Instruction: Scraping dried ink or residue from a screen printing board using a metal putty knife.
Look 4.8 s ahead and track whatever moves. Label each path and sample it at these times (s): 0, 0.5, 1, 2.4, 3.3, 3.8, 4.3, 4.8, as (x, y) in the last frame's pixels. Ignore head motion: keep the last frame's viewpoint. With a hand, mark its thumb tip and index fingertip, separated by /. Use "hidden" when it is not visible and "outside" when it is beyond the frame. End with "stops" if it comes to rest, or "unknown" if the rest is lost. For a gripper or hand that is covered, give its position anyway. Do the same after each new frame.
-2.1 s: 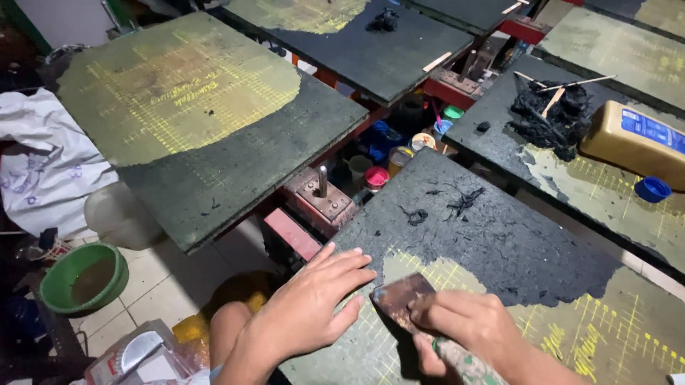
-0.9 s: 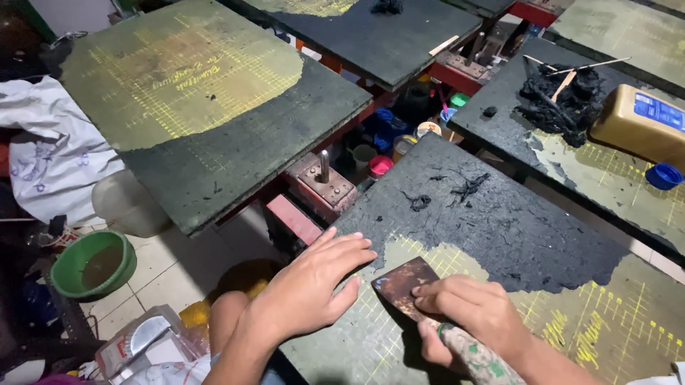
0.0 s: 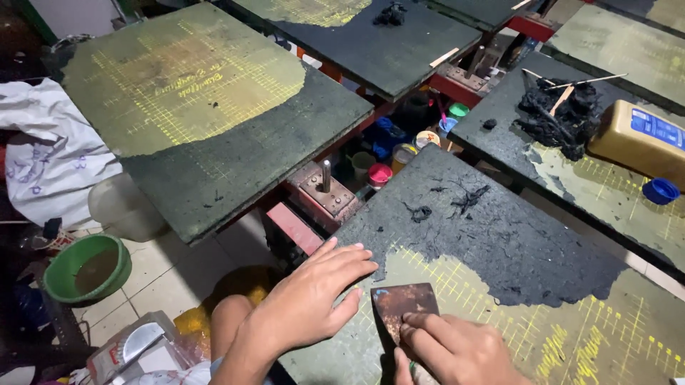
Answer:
rusty metal putty knife with a mottled green and white handle: (410, 338) (433, 326) (430, 321) (431, 323) (476, 279) (497, 222) (460, 298) (449, 298)
left hand: (360, 290)/(377, 267) (360, 292)/(378, 268) (361, 291)/(377, 267) (351, 287)/(376, 267) (396, 240)/(410, 212) (395, 268)/(409, 220) (381, 262)/(403, 223) (377, 266)/(402, 226)
right hand: (403, 344)/(400, 334) (428, 338)/(434, 320) (428, 328)/(423, 322) (418, 324)/(416, 318) (462, 284)/(452, 271) (520, 183)/(465, 222) (458, 302)/(438, 283) (442, 298)/(431, 290)

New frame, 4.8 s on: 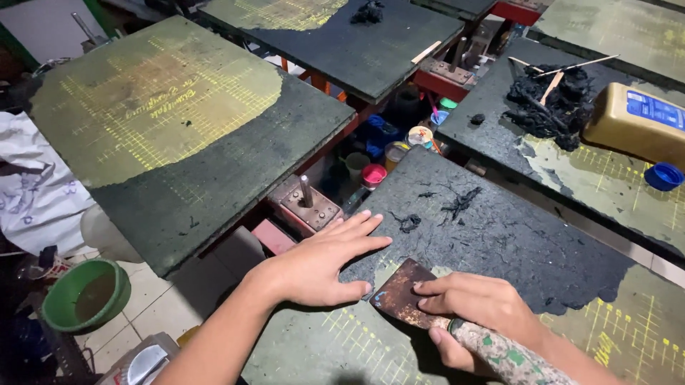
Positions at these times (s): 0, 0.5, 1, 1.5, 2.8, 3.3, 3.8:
rusty metal putty knife with a mottled green and white handle: (441, 322) (435, 322) (436, 327) (437, 329) (436, 343) (426, 339) (420, 343)
right hand: (433, 325)/(422, 312) (425, 324)/(422, 317) (427, 329)/(421, 316) (428, 334)/(421, 316) (427, 343)/(425, 328) (417, 340)/(432, 337) (407, 341)/(418, 342)

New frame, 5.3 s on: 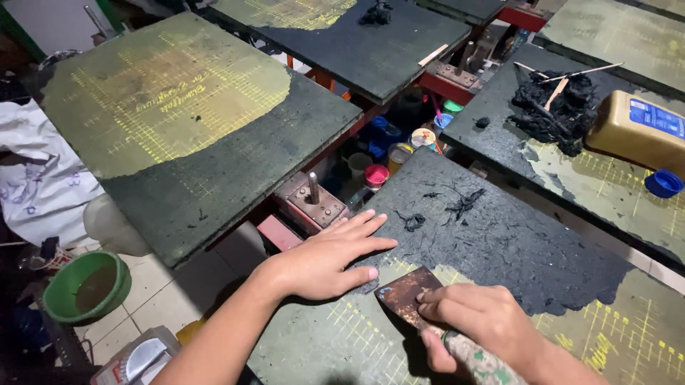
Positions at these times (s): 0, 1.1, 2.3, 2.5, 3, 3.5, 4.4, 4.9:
rusty metal putty knife with a mottled green and white handle: (437, 327) (426, 315) (441, 312) (437, 314) (431, 317) (436, 315) (433, 331) (425, 317)
right hand: (426, 330)/(428, 319) (407, 313)/(404, 304) (422, 305)/(431, 311) (418, 308)/(426, 312) (410, 310)/(424, 312) (419, 308)/(428, 314) (422, 333)/(431, 327) (410, 314)/(418, 314)

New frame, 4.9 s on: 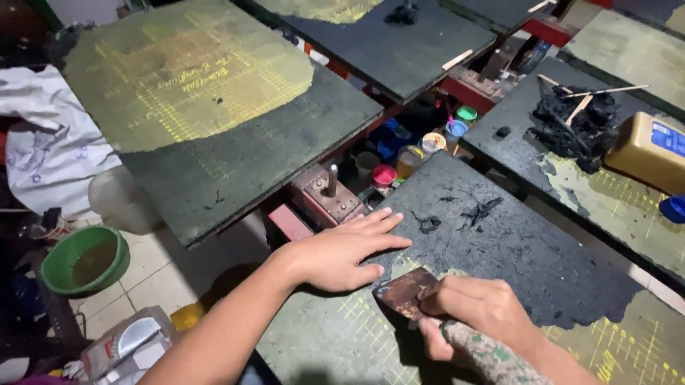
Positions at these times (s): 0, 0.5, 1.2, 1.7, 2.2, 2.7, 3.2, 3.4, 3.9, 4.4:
rusty metal putty knife with a mottled green and white handle: (439, 320) (436, 325) (437, 323) (422, 338) (404, 343) (394, 348) (408, 355) (449, 343) (469, 320) (434, 339)
left hand: (378, 270)/(410, 243) (383, 262)/(409, 243) (382, 264)/(407, 244) (378, 260)/(408, 245) (379, 260)/(408, 244) (380, 260)/(407, 246) (389, 260)/(406, 242) (386, 292)/(409, 243) (381, 265)/(409, 245) (382, 262)/(406, 245)
right hand: (424, 315)/(431, 316) (418, 321)/(429, 320) (419, 313)/(430, 317) (408, 331)/(415, 327) (393, 346)/(397, 338) (384, 354)/(387, 344) (392, 362)/(404, 346) (440, 345)/(439, 343) (455, 317)/(457, 309) (423, 338)/(418, 329)

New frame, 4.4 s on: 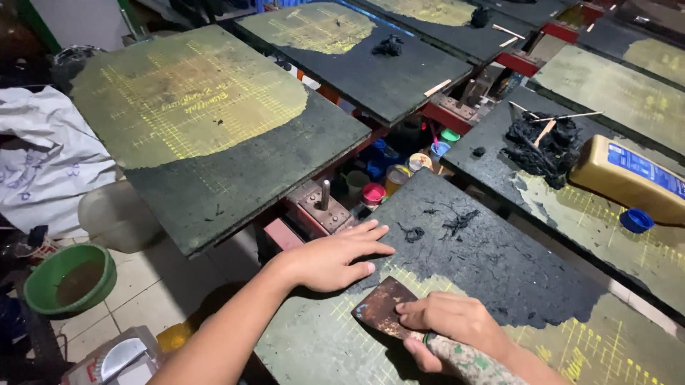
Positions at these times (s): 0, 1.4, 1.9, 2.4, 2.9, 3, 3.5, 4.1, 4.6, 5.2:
rusty metal putty knife with a mottled green and white handle: (418, 334) (431, 329) (433, 335) (439, 334) (433, 312) (435, 308) (437, 315) (430, 291) (489, 323) (458, 357)
left hand: (372, 268)/(394, 253) (342, 177)/(384, 186) (368, 223)/(398, 207) (364, 291)/(356, 286) (356, 283)/(361, 291) (361, 291)/(359, 287) (351, 284)/(345, 284) (359, 263)/(368, 257) (373, 250)/(371, 251) (429, 227)/(432, 221)
right hand: (409, 335)/(405, 328) (447, 340)/(418, 322) (402, 268)/(409, 294) (425, 384)/(473, 373) (441, 358)/(469, 346) (453, 342)/(467, 339) (465, 339)/(450, 307) (461, 313)/(447, 275) (546, 330)/(518, 340) (504, 373)/(489, 364)

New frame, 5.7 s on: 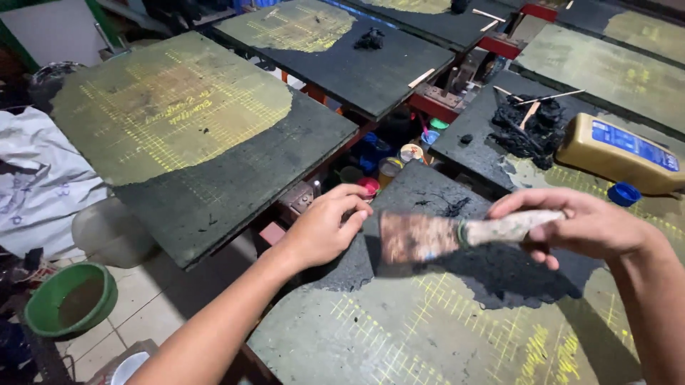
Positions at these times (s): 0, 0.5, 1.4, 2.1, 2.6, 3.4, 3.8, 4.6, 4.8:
rusty metal putty knife with a mottled green and white handle: (458, 233) (457, 219) (460, 221) (423, 204) (410, 192) (408, 198) (408, 206) (428, 197) (425, 196)
left hand: (362, 211)/(370, 216) (355, 334)/(355, 329) (381, 225)/(376, 222) (366, 217)/(358, 221) (357, 212)/(363, 208) (381, 222)/(380, 227) (377, 229)/(375, 233) (371, 242)/(379, 234) (384, 220)/(390, 213)
right hand: (533, 237)/(494, 219) (492, 142)/(472, 160) (449, 158)/(450, 152) (440, 128)/(428, 125) (439, 118)/(426, 122) (427, 120)/(417, 122) (431, 128)/(420, 131) (459, 115)/(438, 122) (454, 120)/(435, 125)

